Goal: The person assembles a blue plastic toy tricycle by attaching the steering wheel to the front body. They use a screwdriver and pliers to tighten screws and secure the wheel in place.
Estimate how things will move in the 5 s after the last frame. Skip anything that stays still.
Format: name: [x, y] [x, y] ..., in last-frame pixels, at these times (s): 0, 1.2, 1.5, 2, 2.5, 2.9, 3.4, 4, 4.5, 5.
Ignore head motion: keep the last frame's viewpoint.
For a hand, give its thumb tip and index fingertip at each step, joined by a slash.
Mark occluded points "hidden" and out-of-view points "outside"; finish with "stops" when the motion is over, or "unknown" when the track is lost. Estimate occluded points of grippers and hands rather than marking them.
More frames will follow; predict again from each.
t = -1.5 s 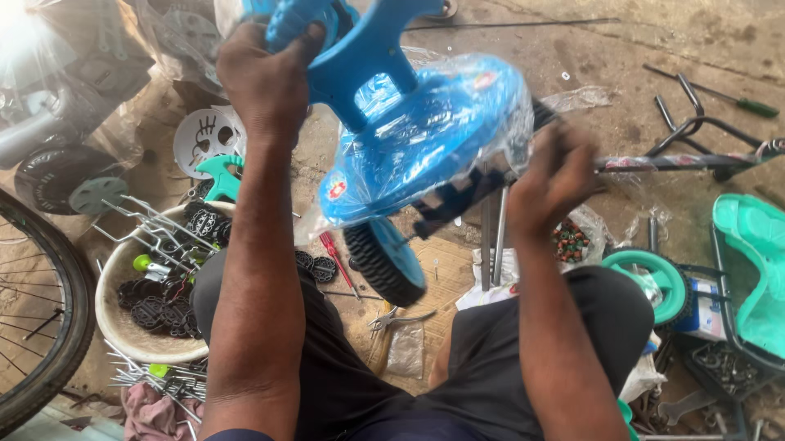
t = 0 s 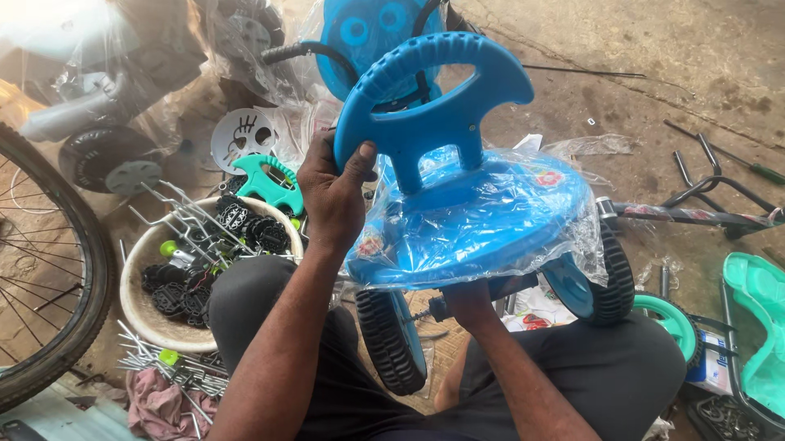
blue toy tricycle: [460, 202] [456, 202] [448, 204] [452, 198] [447, 192] [440, 191] [445, 193] [447, 193] [451, 194] [456, 196]
left hand: [368, 148]/[361, 145] [357, 141]/[356, 143] [357, 139]/[359, 130] [400, 167]/[399, 152] [428, 210]/[434, 187] [427, 214]/[430, 194] [427, 222]/[437, 204] [428, 225]/[435, 211] [430, 228]/[435, 213] [439, 233]/[444, 212]
right hand: [444, 285]/[437, 273] [428, 285]/[423, 273] [426, 288]/[422, 279] [422, 259]/[424, 243] [416, 241]/[415, 226] [411, 267]/[409, 256] [454, 246]/[449, 249] [447, 236]/[440, 236] [443, 239]/[435, 233] [457, 232]/[450, 237]

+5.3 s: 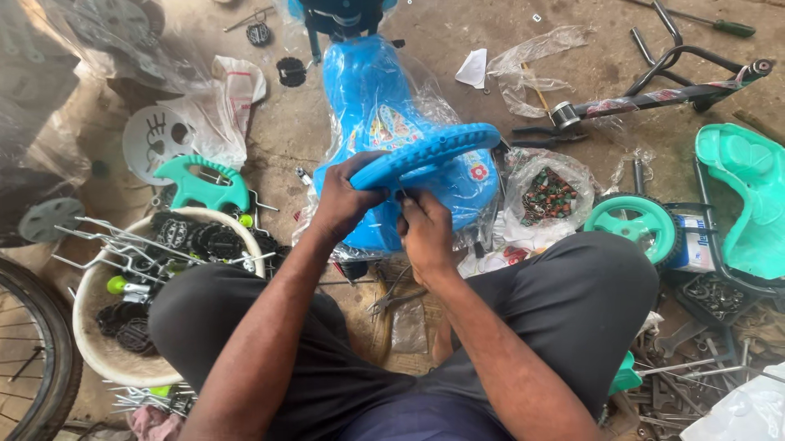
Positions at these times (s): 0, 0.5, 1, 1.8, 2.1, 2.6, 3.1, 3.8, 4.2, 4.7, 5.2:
blue toy tricycle: [392, 137] [392, 145] [395, 151] [380, 110] [392, 118] [388, 127] [386, 126] [387, 135] [386, 141] [368, 139] [358, 127]
metal pliers: [392, 298] [392, 298] [392, 298] [392, 298] [392, 298] [392, 298] [392, 298] [392, 298] [392, 298] [393, 314] [399, 273]
thin metal rod: hidden hidden hidden hidden hidden hidden hidden hidden [384, 182] [354, 197] [354, 197]
left hand: [386, 195]/[390, 159] [385, 197]/[394, 170] [388, 204]/[401, 169] [366, 166]/[365, 136] [366, 170]/[369, 153] [364, 173]/[375, 148] [368, 169]/[372, 156] [374, 176]/[384, 143] [377, 164]/[367, 126] [364, 182]/[367, 144] [361, 168]/[366, 135]
right hand: [406, 201]/[395, 202] [404, 201]/[396, 198] [397, 192]/[395, 199] [390, 158]/[385, 150] [388, 177]/[376, 171] [385, 185]/[374, 175] [380, 176]/[367, 170] [391, 165]/[384, 174] [407, 175]/[402, 183] [412, 313]/[403, 307] [434, 290]/[415, 266]

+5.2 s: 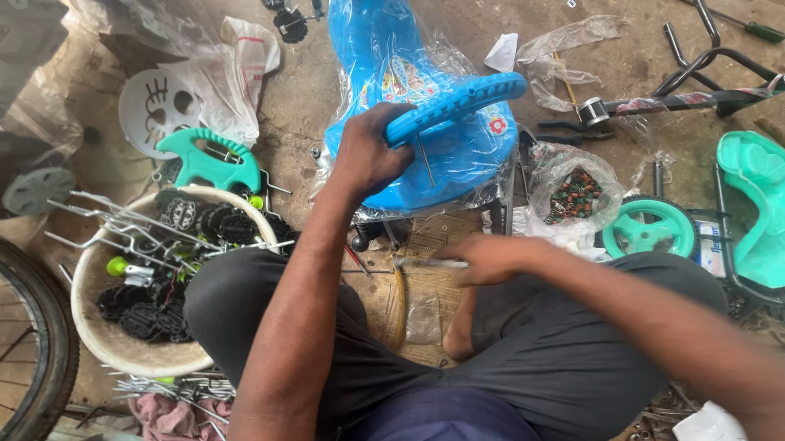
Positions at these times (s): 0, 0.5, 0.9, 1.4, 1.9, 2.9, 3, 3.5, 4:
blue toy tricycle: [405, 98] [402, 111] [400, 111] [402, 118] [405, 108] [402, 124] [400, 130] [392, 115] [398, 102]
metal pliers: [432, 262] [480, 198] [485, 266] [487, 166] [480, 278] [446, 250] [439, 259] [406, 300] [406, 300]
left hand: [404, 145]/[412, 108] [409, 151]/[405, 129] [401, 153]/[407, 128] [399, 161]/[408, 140] [397, 160]/[416, 122] [400, 172]/[387, 149] [393, 169]/[387, 154] [396, 184]/[374, 143] [394, 175]/[380, 150]
right hand: [460, 281]/[438, 253] [491, 252]/[468, 221] [513, 278]/[485, 254] [501, 263]/[471, 232] [500, 284]/[465, 260] [458, 255]/[455, 240] [469, 189]/[476, 158] [425, 149]/[415, 130] [409, 152]/[405, 143]

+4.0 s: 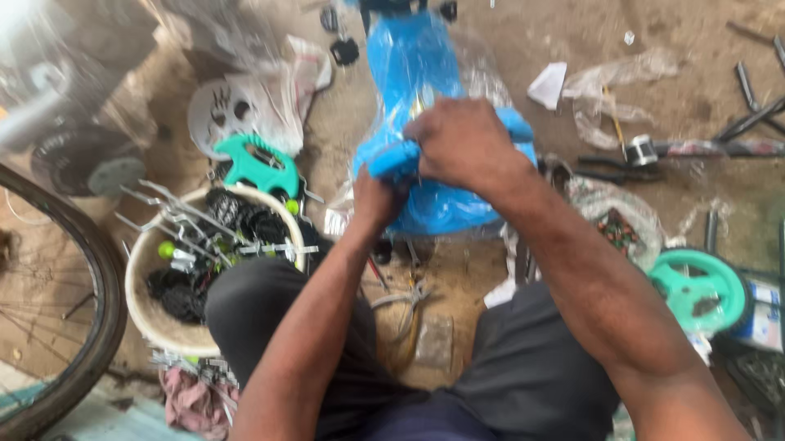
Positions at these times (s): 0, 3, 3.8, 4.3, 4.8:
blue toy tricycle: [423, 116] [437, 146] [453, 128] [444, 125] [431, 127]
left hand: [415, 183]/[405, 158] [365, 102]/[364, 101] [321, 124]/[314, 106] [338, 121]/[327, 111] [334, 120]/[336, 113]
right hand: [425, 163]/[423, 154] [633, 98]/[670, 84] [388, 111]/[386, 91] [376, 103]/[374, 99] [357, 107]/[357, 112]

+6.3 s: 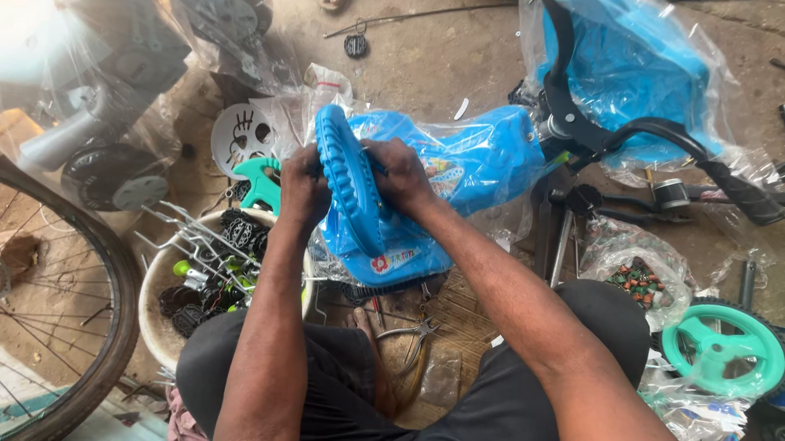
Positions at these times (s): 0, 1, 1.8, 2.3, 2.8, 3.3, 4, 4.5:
blue toy tricycle: [448, 172] [425, 195] [436, 205] [429, 212] [431, 195] [447, 169] stops
thin metal rod: hidden hidden hidden [275, 158] [336, 148] [400, 138] [394, 149] [386, 154]
left hand: [330, 163]/[330, 154] [363, 170]/[365, 165] [378, 165]/[373, 153] [379, 168]/[369, 150] [384, 168]/[377, 155] [339, 160]/[356, 159] stops
right hand: [365, 166]/[360, 146] [315, 128]/[320, 120] [316, 169]/[325, 167] [290, 189]/[288, 185] [282, 53]/[272, 60] [424, 135]/[419, 129] [414, 144]/[412, 138] [391, 145]/[398, 143]

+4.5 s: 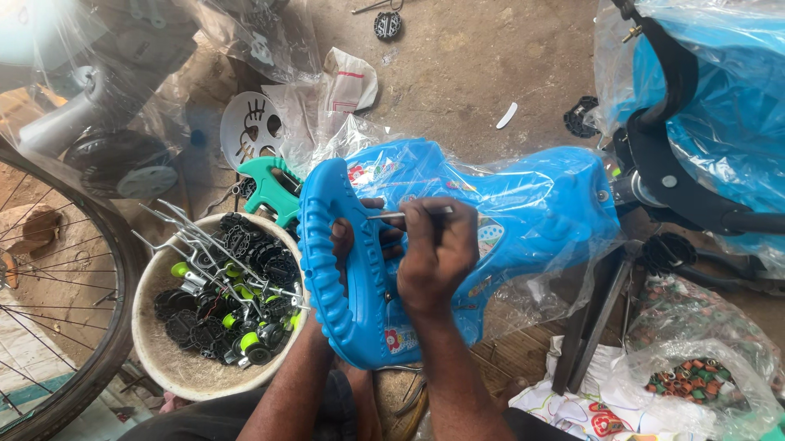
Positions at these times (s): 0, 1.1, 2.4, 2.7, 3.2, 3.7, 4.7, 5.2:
blue toy tricycle: [485, 233] [478, 266] [480, 252] [480, 253] [480, 241] [480, 236] [462, 264] [469, 281]
thin metal rod: [407, 214] hidden [427, 206] [396, 210] [403, 204] [401, 215] [416, 212] [416, 212]
left hand: [337, 222]/[374, 203] [394, 251]/[385, 247] [394, 241]/[391, 221] [395, 241]/[389, 211] [394, 239]/[388, 202] [391, 241]/[388, 197] [380, 248]/[375, 228] [393, 359]/[389, 356]
right hand: [415, 203]/[426, 200] [416, 216]/[397, 205] [405, 213]/[407, 207] [414, 210]/[424, 203] [430, 209]/[433, 208] [423, 223]/[422, 218] [570, 252]/[571, 227] [509, 346]/[511, 341]

